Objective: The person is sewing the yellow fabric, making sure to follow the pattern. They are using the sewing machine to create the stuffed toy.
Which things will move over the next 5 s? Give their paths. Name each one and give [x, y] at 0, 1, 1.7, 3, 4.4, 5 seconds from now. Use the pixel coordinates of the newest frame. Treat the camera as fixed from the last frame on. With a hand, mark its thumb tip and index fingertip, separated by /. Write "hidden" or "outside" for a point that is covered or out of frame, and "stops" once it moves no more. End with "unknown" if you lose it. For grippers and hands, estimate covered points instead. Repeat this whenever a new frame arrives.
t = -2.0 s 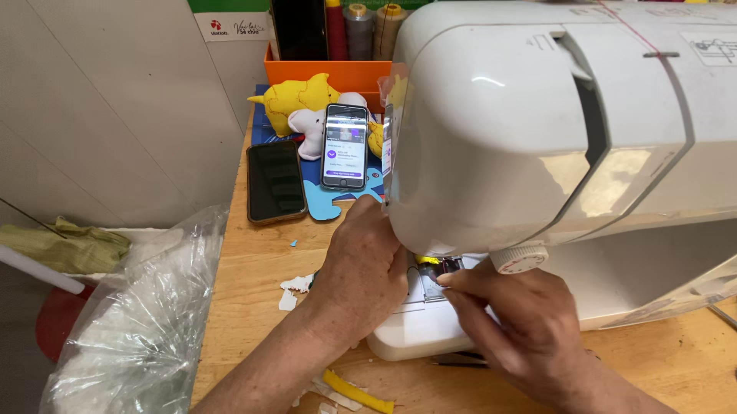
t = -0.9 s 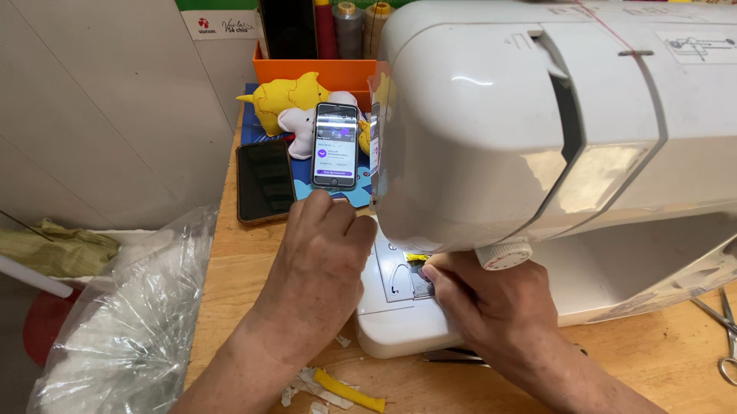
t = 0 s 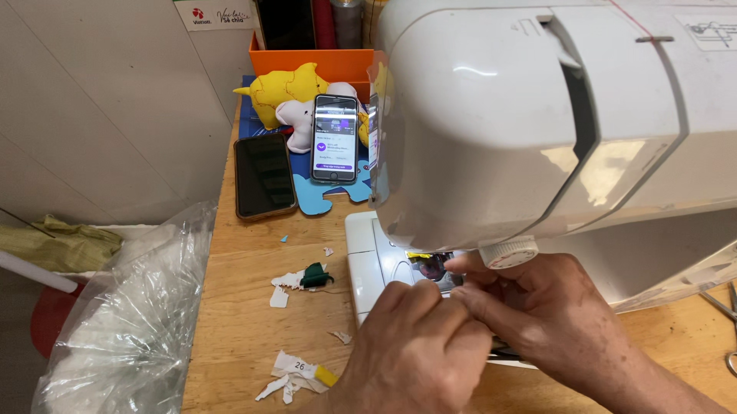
yellow fabric strip with red stitching: [419, 255] hidden hidden [354, 284] outside outside
metal thread snips: hidden [509, 339] [568, 347] [512, 344] outside outside
left hand: [465, 320]/[459, 343] [388, 252]/[385, 253] [425, 252]/[406, 257] [367, 281]/[359, 292] outside outside
right hand: [463, 294]/[454, 272] [524, 377]/[526, 355] [523, 376]/[505, 355] [525, 342]/[516, 332] outside outside

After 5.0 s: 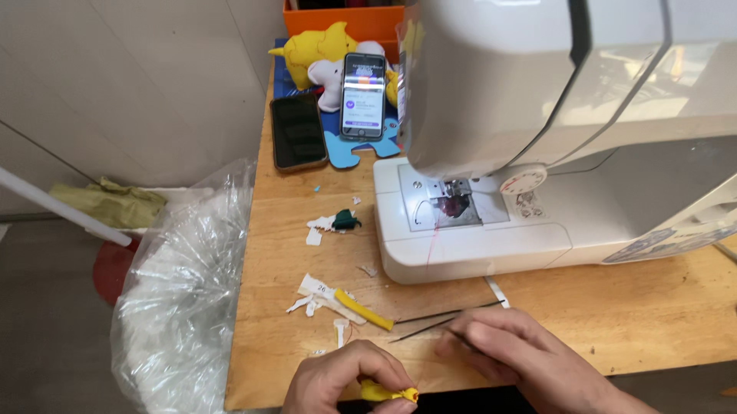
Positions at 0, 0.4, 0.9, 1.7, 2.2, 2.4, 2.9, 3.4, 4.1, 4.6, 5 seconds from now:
yellow fabric strip with red stitching: [391, 393] [509, 360] [656, 316] [562, 329] [509, 319] [498, 328] [515, 325] [493, 338] [484, 327] [481, 321] [476, 320]
metal thread snips: [463, 338] [542, 330] [705, 302] [602, 315] [567, 299] [559, 317] [552, 307] [558, 302] [541, 319] [542, 308] [536, 305]
left hand: [419, 398]/[401, 386] [509, 367]/[518, 332] [418, 239]/[406, 202] [382, 145]/[426, 155] [323, 174]/[327, 193] [537, 379]/[496, 313] [496, 340]/[493, 337] [473, 354]/[470, 352] [497, 329]/[487, 318] [375, 127]/[370, 93] [383, 117]/[370, 83]
right hand: [469, 333]/[438, 353] [510, 353]/[496, 344] [680, 301]/[652, 303] [565, 332]/[553, 314] [517, 323]/[524, 298] [512, 333]/[515, 316] [508, 344]/[507, 290] [514, 321]/[526, 323] [500, 326]/[505, 327] [506, 306]/[510, 304] [499, 300]/[503, 303]

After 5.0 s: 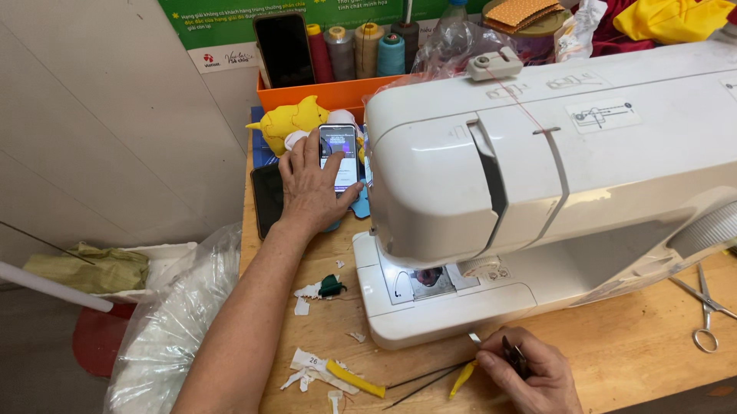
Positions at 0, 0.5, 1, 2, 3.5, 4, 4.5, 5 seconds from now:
yellow fabric strip with red stitching: [463, 377] [463, 367] [470, 355] [476, 335] [479, 328] [481, 327] [494, 360] [508, 401]
metal thread snips: [515, 358] [514, 355] [527, 375] [525, 341] [527, 335] [530, 329] [548, 340] [568, 371]
left hand: [358, 184]/[343, 153] [347, 181]/[322, 158] [427, 390]/[437, 373] [355, 189]/[346, 152] [339, 169]/[353, 147] [305, 165]/[313, 144] [491, 386]/[483, 349] [501, 398]/[495, 407]
right hand: [481, 356]/[485, 358] [482, 355]/[486, 350] [483, 381]/[491, 367] [489, 341]/[492, 334] [494, 332]/[497, 320] [496, 328]/[499, 318] [505, 362]/[510, 343] outside/[522, 350]

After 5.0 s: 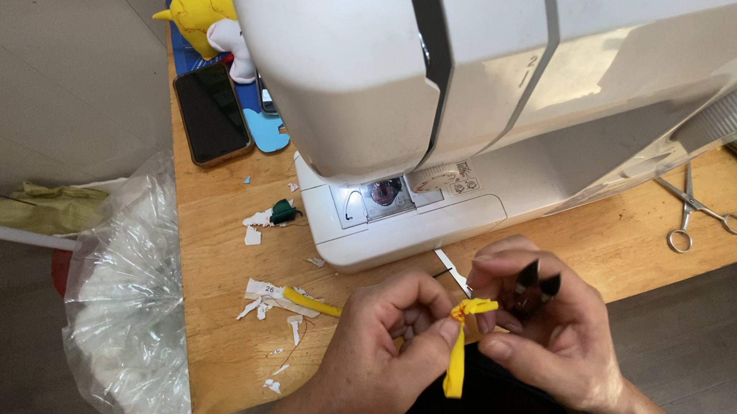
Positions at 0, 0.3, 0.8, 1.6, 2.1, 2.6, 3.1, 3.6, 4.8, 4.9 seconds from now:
yellow fabric strip with red stitching: [463, 324] [466, 320] [476, 330] [464, 326] [449, 320] [416, 312] [421, 312] [390, 326] [405, 342] [412, 344]
metal thread snips: [533, 290] [525, 292] [517, 282] [504, 298] [501, 283] [514, 297] [525, 296] [489, 335] [498, 383] [532, 364]
left hand: [457, 322]/[449, 332] [484, 339]/[459, 338] [463, 352]/[444, 360] [449, 345]/[432, 356] [441, 335]/[428, 343] [416, 313]/[384, 285] [421, 317]/[396, 272] [392, 330]/[353, 275] [405, 344]/[370, 286] [410, 347]/[376, 287]
right hand: [488, 339]/[484, 270] [483, 319]/[490, 313] [509, 323]/[503, 320] [470, 350]/[455, 295] [479, 298]/[473, 310] [501, 325]/[497, 333] [523, 325]/[527, 330] [498, 349]/[459, 333] [516, 404]/[465, 395] [575, 387]/[503, 368]

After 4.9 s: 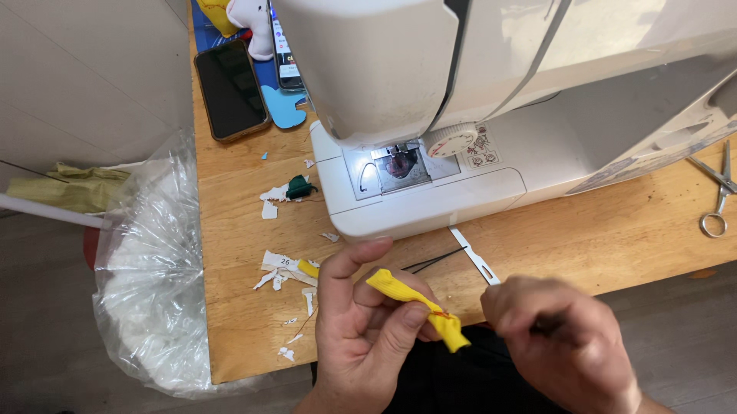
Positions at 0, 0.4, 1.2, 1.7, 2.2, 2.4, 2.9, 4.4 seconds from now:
yellow fabric strip with red stitching: [421, 306] [433, 312] [399, 294] [432, 346] [424, 359] [429, 368] [431, 363] [399, 289]
yellow fabric tube: [309, 269] [309, 269] [309, 269] [309, 269] [309, 269] [309, 269] [309, 269] [324, 292]
metal thread snips: [544, 325] [534, 300] [524, 274] [532, 259] [566, 260] [495, 333] [520, 337] [473, 277]
left hand: [419, 308]/[386, 251] [429, 305]/[433, 299] [397, 284]/[404, 284] [426, 335]/[461, 329] [467, 358]/[470, 316] [477, 369]/[477, 316] [470, 360]/[469, 305] [336, 293]/[342, 279]
right hand: [587, 345]/[513, 332] [488, 310]/[483, 305] [491, 285]/[483, 291] [499, 261]/[495, 272] [593, 232]/[527, 239] [522, 328]/[476, 333] [536, 323]/[495, 350] [447, 278]/[453, 278]

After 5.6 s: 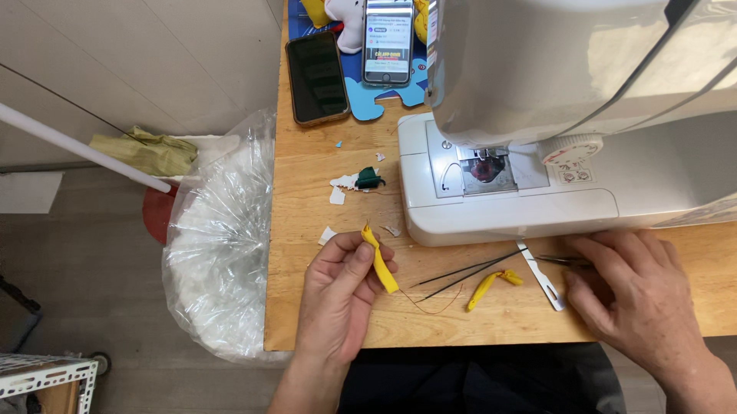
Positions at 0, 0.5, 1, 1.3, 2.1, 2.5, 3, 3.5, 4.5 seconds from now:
yellow fabric tube: [379, 261] [426, 285] [450, 347] [459, 373] [476, 308] [454, 305] [465, 301] [465, 297] [456, 299]
metal thread snips: [572, 262] [592, 264] stops
left hand: [368, 251]/[367, 241] [408, 271]/[407, 259] [435, 326]/[440, 320] [424, 353]/[448, 332] [461, 335]/[466, 337] [463, 330]/[467, 332] [464, 332]/[468, 329] [474, 335]/[467, 326] [449, 328]/[455, 330]
right hand: [571, 270]/[573, 241] [458, 329]/[452, 303] [505, 329]/[507, 330] [504, 367]/[491, 359] [491, 322]/[488, 327] [478, 331]/[479, 328] stops

